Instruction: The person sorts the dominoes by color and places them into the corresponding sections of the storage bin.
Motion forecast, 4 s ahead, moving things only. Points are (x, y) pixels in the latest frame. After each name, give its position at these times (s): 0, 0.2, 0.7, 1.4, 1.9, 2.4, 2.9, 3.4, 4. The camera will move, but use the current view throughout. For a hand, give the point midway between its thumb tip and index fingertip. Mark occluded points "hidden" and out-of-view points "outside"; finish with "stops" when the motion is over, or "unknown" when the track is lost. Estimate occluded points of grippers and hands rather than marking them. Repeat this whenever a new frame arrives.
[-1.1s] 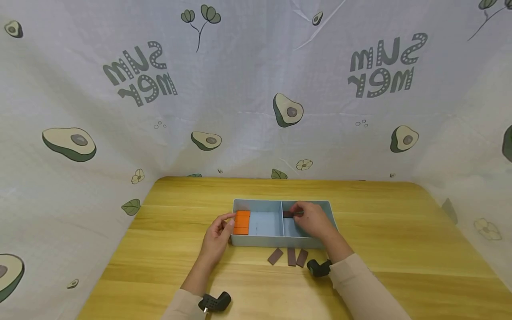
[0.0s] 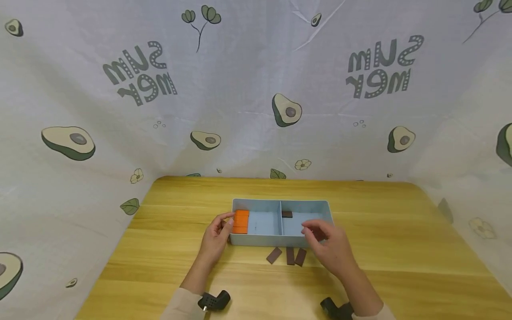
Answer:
brown domino: (300, 257) (300, 257) (304, 261) (304, 268) (302, 265) (302, 263) (303, 261) (299, 248) (305, 218)
right hand: (312, 232) (310, 251) (312, 261) (316, 271) (315, 272) (314, 268) (313, 263) (315, 249) (321, 221)

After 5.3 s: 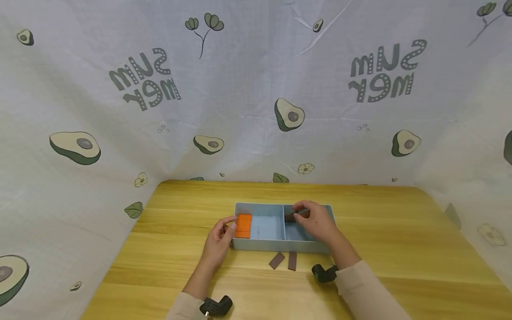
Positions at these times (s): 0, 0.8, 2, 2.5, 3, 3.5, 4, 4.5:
brown domino: (292, 260) (292, 260) (292, 260) (292, 260) (292, 260) (293, 262) (295, 276) (296, 280)
right hand: (304, 214) (305, 223) (306, 223) (306, 219) (319, 213) (305, 266) (309, 272) (313, 282)

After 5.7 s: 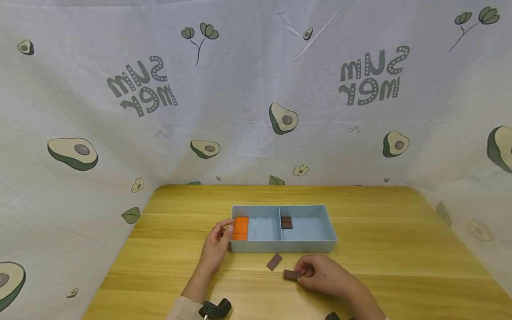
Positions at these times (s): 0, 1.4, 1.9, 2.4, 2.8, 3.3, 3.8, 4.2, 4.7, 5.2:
brown domino: (293, 276) (292, 272) (292, 268) (292, 259) (293, 253) (303, 237) (306, 217) (296, 210) (292, 228) (288, 230)
right hand: (307, 282) (306, 280) (306, 275) (305, 265) (307, 257) (317, 243) (320, 223) (309, 215) (304, 233) (303, 233)

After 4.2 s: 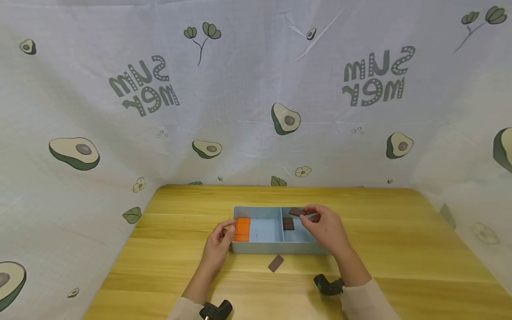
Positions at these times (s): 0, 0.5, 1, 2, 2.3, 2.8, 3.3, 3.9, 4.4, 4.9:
brown domino: (298, 212) (294, 230) (290, 231) stops
brown domino: (276, 263) (276, 263) (276, 263) (276, 263) (276, 263) (276, 263) (276, 263) (281, 272) (282, 274) (276, 258)
right hand: (311, 217) (306, 234) (305, 235) (304, 232) (305, 231) (308, 215) (288, 254) (292, 275) (292, 278) (287, 263)

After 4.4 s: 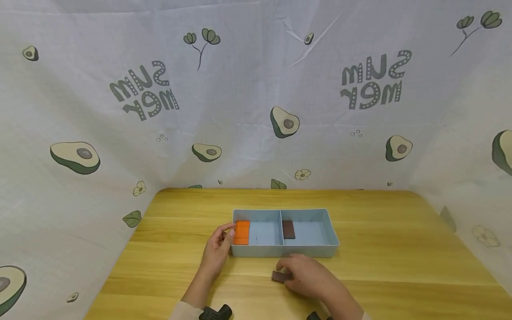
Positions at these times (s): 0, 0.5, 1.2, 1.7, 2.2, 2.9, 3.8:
brown domino: (282, 277) (275, 261) (291, 226) (291, 215) (292, 221) (291, 230) (289, 236)
right hand: (292, 281) (286, 266) (306, 226) (307, 212) (303, 221) (298, 235) (298, 237)

